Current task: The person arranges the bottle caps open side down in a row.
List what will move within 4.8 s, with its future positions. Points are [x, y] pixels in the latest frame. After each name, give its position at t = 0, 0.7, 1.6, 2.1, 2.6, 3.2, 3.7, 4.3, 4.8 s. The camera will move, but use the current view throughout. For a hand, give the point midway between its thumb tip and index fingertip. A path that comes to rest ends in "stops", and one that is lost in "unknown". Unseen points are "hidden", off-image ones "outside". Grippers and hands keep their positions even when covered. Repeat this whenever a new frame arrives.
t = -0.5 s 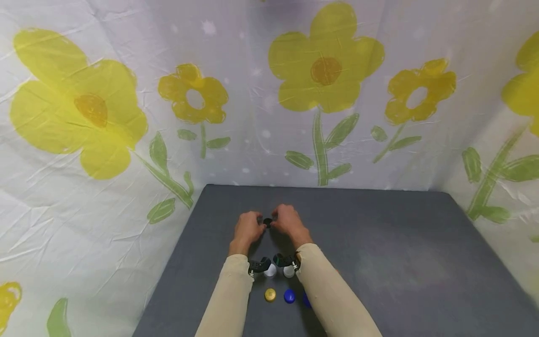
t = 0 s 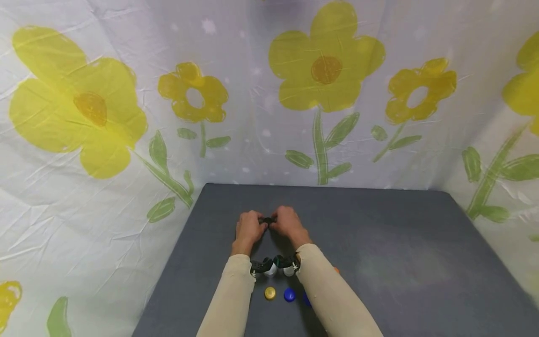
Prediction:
black bottle cap: [268, 220] [278, 214] [307, 225] [316, 232] [317, 232] [315, 231] [323, 228] [347, 236] [357, 253]
left hand: [261, 219] [271, 213] [299, 227] [306, 232] [309, 231] [306, 230] [312, 227] [338, 235] [348, 251]
right hand: [267, 220] [276, 214] [304, 227] [313, 233] [316, 230] [314, 231] [320, 229] [344, 237] [355, 254]

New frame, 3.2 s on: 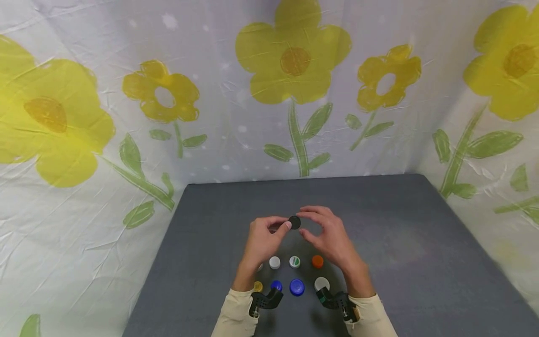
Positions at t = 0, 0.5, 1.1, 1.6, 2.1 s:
black bottle cap: [294, 223] [302, 219] [326, 225] [337, 241] [340, 251]
left hand: [286, 223] [292, 219] [317, 226] [328, 240] [332, 249]
right hand: [293, 223] [299, 221] [323, 227] [335, 242] [338, 251]

